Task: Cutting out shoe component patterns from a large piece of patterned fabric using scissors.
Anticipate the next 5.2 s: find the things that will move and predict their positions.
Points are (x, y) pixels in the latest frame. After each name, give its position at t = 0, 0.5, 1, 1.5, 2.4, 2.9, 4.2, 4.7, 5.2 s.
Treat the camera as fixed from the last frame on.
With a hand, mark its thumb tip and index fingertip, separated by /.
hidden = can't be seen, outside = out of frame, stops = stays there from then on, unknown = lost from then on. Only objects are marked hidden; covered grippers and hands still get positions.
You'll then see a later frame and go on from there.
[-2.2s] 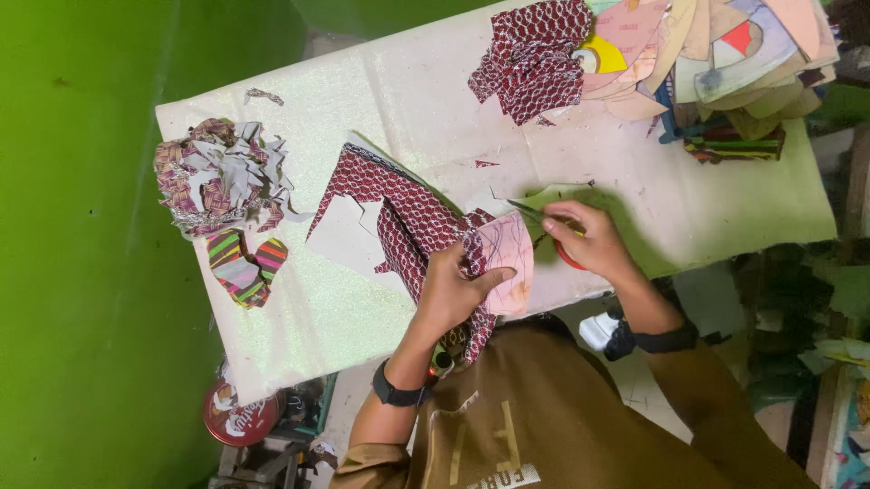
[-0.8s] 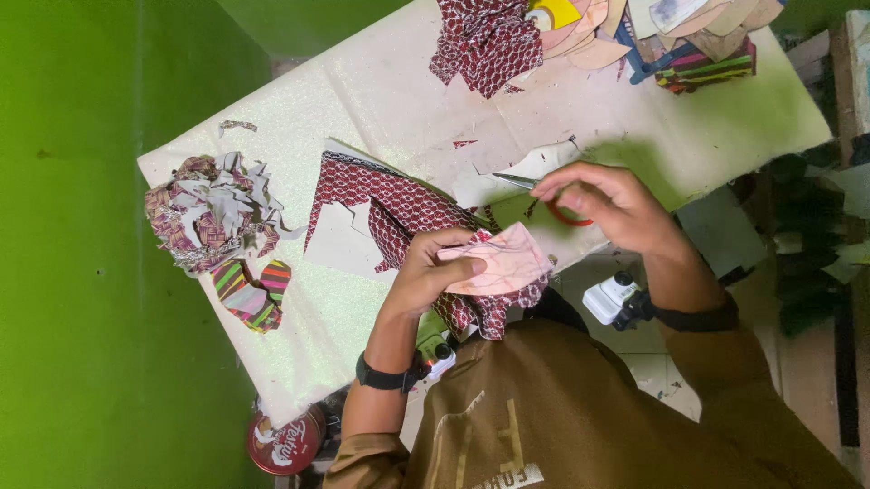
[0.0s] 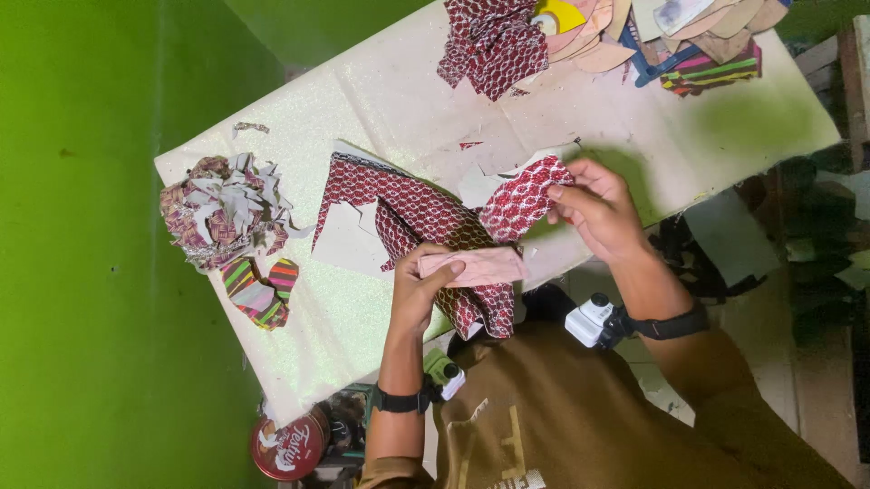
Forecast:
pink cardboard pattern template: (476, 266) (491, 253) hidden hidden (496, 222) (496, 222) (496, 222) (489, 233) (492, 221)
small curved maroon fabric piece: (525, 198) (543, 210) (530, 220) (526, 201) (578, 148) (557, 77) (524, 65) stops
left hand: (459, 267)/(452, 256) (477, 251)/(469, 234) (493, 237)/(498, 210) (485, 214)/(484, 208) (548, 140)/(546, 139) (535, 58)/(536, 53) (368, 119)/(365, 115) (375, 303)/(375, 297) (392, 307)/(392, 300)
right hand: (554, 190)/(552, 181) (581, 210)/(584, 188) (568, 216)/(570, 189) (575, 193)/(578, 192) (653, 123)/(643, 125) (618, 46)/(612, 48) (525, 91)/(523, 81) (499, 238)/(494, 224) (483, 266)/(478, 248)

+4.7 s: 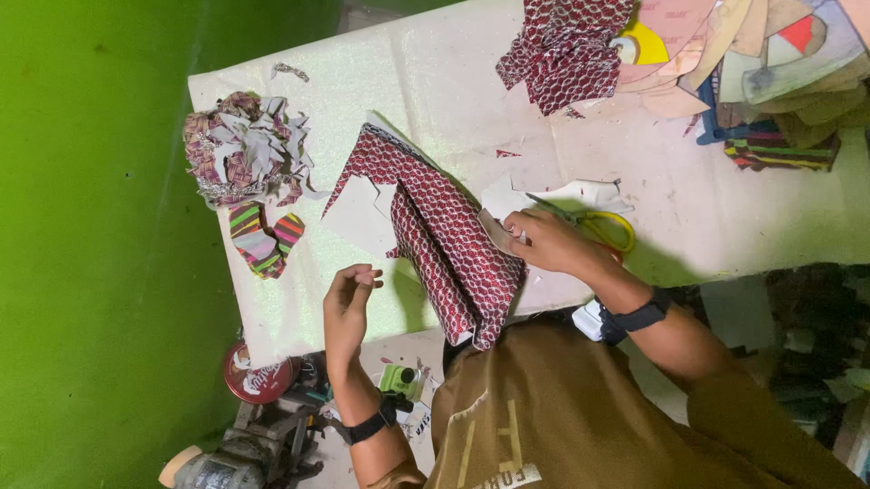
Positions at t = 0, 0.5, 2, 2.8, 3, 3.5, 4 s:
pink cardboard pattern template: (499, 234) (505, 222) (544, 262) (544, 191) (553, 175) (554, 169) (552, 215)
large maroon patterned fabric sheet: (438, 234) (438, 234) (451, 243) (432, 211) (419, 188) (428, 173) (435, 171)
left hand: (366, 275)/(368, 268) (382, 283)/(383, 275) (450, 282)/(413, 252) (402, 260)/(396, 252) (393, 264)/(389, 262) (414, 278)/(404, 261) (454, 298)/(443, 258)
right hand: (507, 244)/(506, 228) (483, 267)/(484, 247) (536, 247)/(537, 254) (541, 180)/(536, 177) (553, 165)/(549, 162) (560, 159)/(559, 153) (559, 201)/(559, 202)

